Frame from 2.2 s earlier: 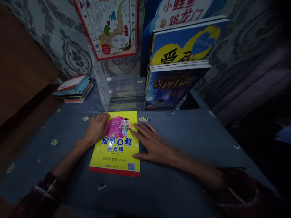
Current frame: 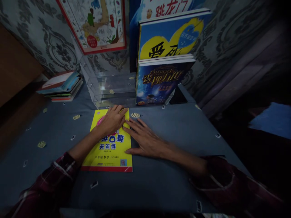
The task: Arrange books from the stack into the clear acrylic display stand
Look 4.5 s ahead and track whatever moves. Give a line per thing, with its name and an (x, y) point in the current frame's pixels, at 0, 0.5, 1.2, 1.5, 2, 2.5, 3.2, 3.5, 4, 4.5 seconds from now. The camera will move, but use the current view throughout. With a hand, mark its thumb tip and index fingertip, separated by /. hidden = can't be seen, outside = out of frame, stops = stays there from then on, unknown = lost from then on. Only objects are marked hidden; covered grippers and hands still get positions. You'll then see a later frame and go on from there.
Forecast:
left hand: (125, 115)/(128, 110) (125, 121)/(130, 115) (120, 138)/(130, 135) (117, 155)/(130, 156) (111, 171)/(131, 172) (116, 173)/(131, 173) (93, 179)/(104, 171) (73, 175)/(87, 169) (72, 174)/(85, 169) (84, 154)/(89, 155)
right hand: (123, 155)/(121, 128) (132, 123)/(127, 107) (128, 125)/(123, 117) (125, 128)/(124, 116) (125, 130)/(125, 116) (128, 169)/(123, 143) (128, 171)/(122, 142) stops

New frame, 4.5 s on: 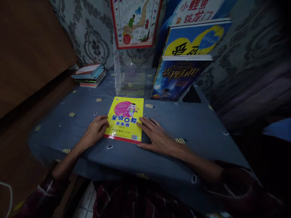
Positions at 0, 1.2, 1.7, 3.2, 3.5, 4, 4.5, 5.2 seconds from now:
left hand: (106, 124)/(109, 127) (111, 106)/(111, 102) (112, 104)/(112, 102) (116, 108)/(113, 107) (115, 107)/(113, 107) (116, 106)/(114, 106) stops
right hand: (136, 145)/(135, 124) (139, 125)/(136, 115) (139, 109)/(139, 102) (139, 121)/(137, 111) (140, 120)/(140, 107) (143, 110)/(143, 112) stops

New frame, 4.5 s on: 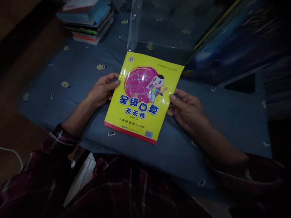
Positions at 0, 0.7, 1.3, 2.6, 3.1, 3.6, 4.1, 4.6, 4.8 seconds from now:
yellow math workbook with cartoon cover: (142, 99) (142, 99) (141, 101) (124, 107) (128, 101) (128, 102) (127, 102) (127, 109) (136, 102)
left hand: (124, 80)/(121, 80) (125, 82)/(121, 81) (126, 80)/(121, 81) (134, 79)/(132, 83) (152, 121)/(153, 108) (154, 118)/(153, 110) (158, 108)/(153, 114) (136, 81)/(128, 83) (139, 67)/(123, 80)
right hand: (166, 94)/(163, 94) (167, 95)/(162, 93) (170, 93)/(162, 91) (170, 98)/(160, 90) (165, 100)/(161, 90) (166, 98)/(162, 92) (169, 94)/(162, 93) (169, 99)/(170, 78) (195, 84)/(183, 73)

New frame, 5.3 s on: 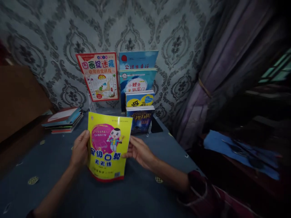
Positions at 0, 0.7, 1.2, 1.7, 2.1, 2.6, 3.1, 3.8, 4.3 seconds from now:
yellow math workbook with cartoon cover: (108, 150) (109, 140) (100, 90) (95, 69) (90, 68) (95, 68) (96, 67) (98, 65) (97, 64)
left hand: (92, 130)/(93, 135) (92, 137)/(94, 138) (77, 87)/(81, 89) (69, 65)/(74, 66) (69, 68)/(72, 70) (73, 68)/(77, 71) (72, 68)/(76, 70) (86, 75)/(83, 66) (87, 75)/(85, 68)
right hand: (128, 135)/(122, 140) (123, 140)/(121, 142) (117, 92)/(115, 91) (112, 68)/(109, 66) (108, 66)/(106, 64) (111, 70)/(110, 68) (109, 70)/(113, 65) (111, 68)/(111, 63) (112, 68)/(111, 63)

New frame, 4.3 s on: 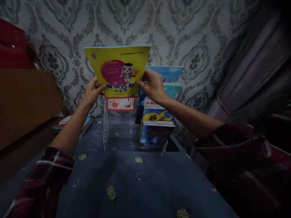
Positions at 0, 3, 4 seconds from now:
yellow math workbook with cartoon cover: (120, 76) (122, 89) (121, 89)
left hand: (107, 85)/(106, 77) (108, 92)/(110, 86) (114, 92)/(112, 85)

